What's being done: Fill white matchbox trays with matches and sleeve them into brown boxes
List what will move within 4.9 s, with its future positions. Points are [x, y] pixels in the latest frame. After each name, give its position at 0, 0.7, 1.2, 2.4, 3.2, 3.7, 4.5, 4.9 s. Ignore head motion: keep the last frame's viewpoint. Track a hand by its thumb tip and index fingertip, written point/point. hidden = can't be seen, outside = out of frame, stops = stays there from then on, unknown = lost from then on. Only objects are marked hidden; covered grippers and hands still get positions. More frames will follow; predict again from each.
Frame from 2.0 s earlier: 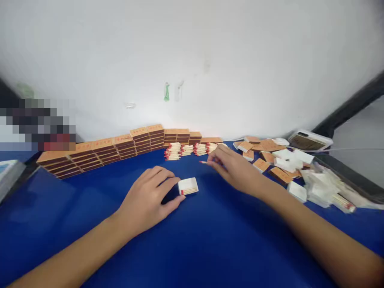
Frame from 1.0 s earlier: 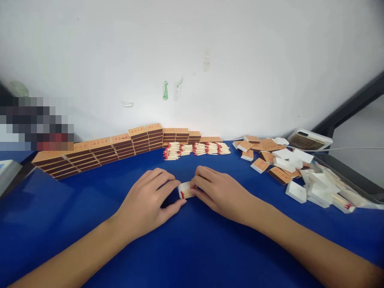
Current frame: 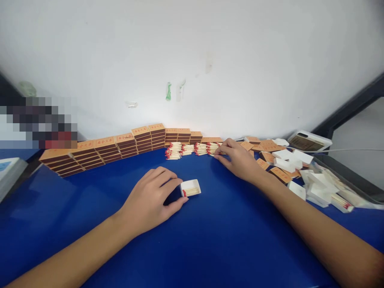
red-tipped matches: [214, 155] [212, 159] [212, 160] [190, 189] hidden hidden hidden hidden
red-tipped matches: hidden hidden hidden hidden hidden [212, 155] [212, 155] [188, 182]
right hand: [217, 156]/[216, 157] [216, 158]/[217, 161] [215, 160]/[217, 160] [194, 184]/[194, 184] [217, 153]/[217, 155] [216, 155]/[216, 156] [217, 154]/[219, 157] [195, 178]/[196, 181]

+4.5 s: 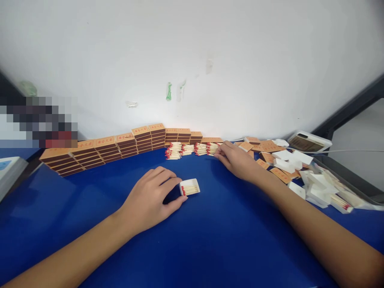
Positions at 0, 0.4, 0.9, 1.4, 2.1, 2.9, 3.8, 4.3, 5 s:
red-tipped matches: [212, 155] [188, 181] [188, 185] hidden hidden hidden hidden hidden hidden
red-tipped matches: hidden hidden hidden hidden hidden [213, 155] [187, 186] hidden hidden
right hand: [217, 154]/[219, 157] [195, 178]/[195, 180] [193, 180]/[193, 183] [220, 154]/[219, 156] [218, 153]/[218, 156] [218, 154]/[217, 157] [192, 186]/[194, 189] [205, 163]/[201, 162] [207, 156]/[206, 159]

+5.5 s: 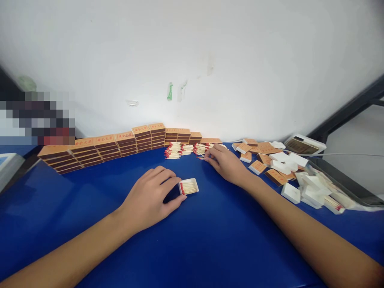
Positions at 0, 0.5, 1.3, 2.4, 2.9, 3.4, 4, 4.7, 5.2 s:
red-tipped matches: [203, 156] [190, 178] hidden hidden hidden hidden hidden hidden hidden
red-tipped matches: hidden hidden [201, 157] [200, 160] [198, 163] [187, 184] [186, 184] hidden hidden
right hand: [207, 158]/[207, 160] [194, 176]/[194, 177] [205, 158]/[199, 154] [203, 159]/[199, 159] [201, 162]/[201, 165] [192, 182]/[191, 183] [191, 183]/[188, 184] [204, 156]/[205, 158] [201, 157]/[203, 158]

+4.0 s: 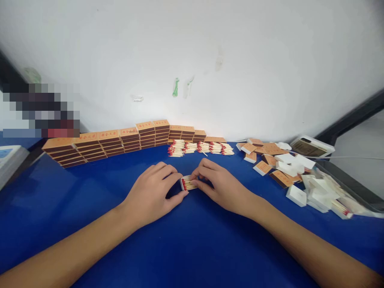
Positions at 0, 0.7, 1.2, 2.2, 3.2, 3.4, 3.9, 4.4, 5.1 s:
red-tipped matches: hidden hidden [202, 156] [204, 160] [190, 181] hidden hidden hidden hidden
red-tipped matches: hidden hidden hidden hidden hidden hidden [208, 154] [205, 158] [190, 184]
right hand: [195, 181]/[191, 182] [207, 154]/[208, 156] [205, 156]/[207, 156] [207, 159]/[210, 162] [196, 178]/[193, 180] [206, 160]/[207, 163] [209, 154]/[210, 156] [210, 157]/[210, 160] [198, 183]/[199, 187]

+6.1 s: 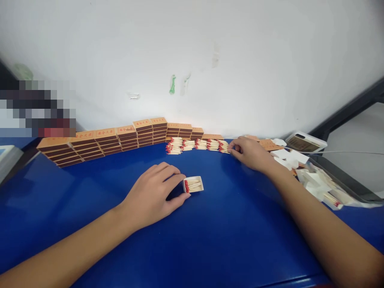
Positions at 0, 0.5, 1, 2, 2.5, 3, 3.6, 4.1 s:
red-tipped matches: hidden hidden hidden [224, 151] [225, 152] [225, 152] [219, 155] [191, 182]
right hand: [230, 150]/[229, 152] [228, 152]/[229, 155] [228, 152]/[230, 155] [227, 151]/[228, 154] [229, 151]/[229, 154] [228, 151]/[229, 154] [220, 154]/[223, 158] [193, 177]/[193, 180]

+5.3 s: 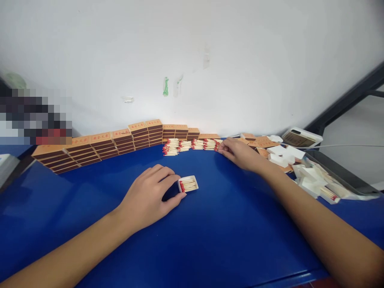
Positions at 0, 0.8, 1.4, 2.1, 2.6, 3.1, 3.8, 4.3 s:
red-tipped matches: [220, 150] [219, 151] [186, 184] hidden hidden hidden hidden hidden
red-tipped matches: hidden hidden hidden hidden [221, 150] [220, 150] [187, 178] [189, 179]
right hand: [221, 150]/[223, 154] [220, 151]/[221, 154] [188, 182]/[188, 183] [226, 151]/[227, 155] [224, 150]/[222, 152] [224, 149]/[223, 153] [193, 177]/[193, 179] [191, 177]/[192, 179]

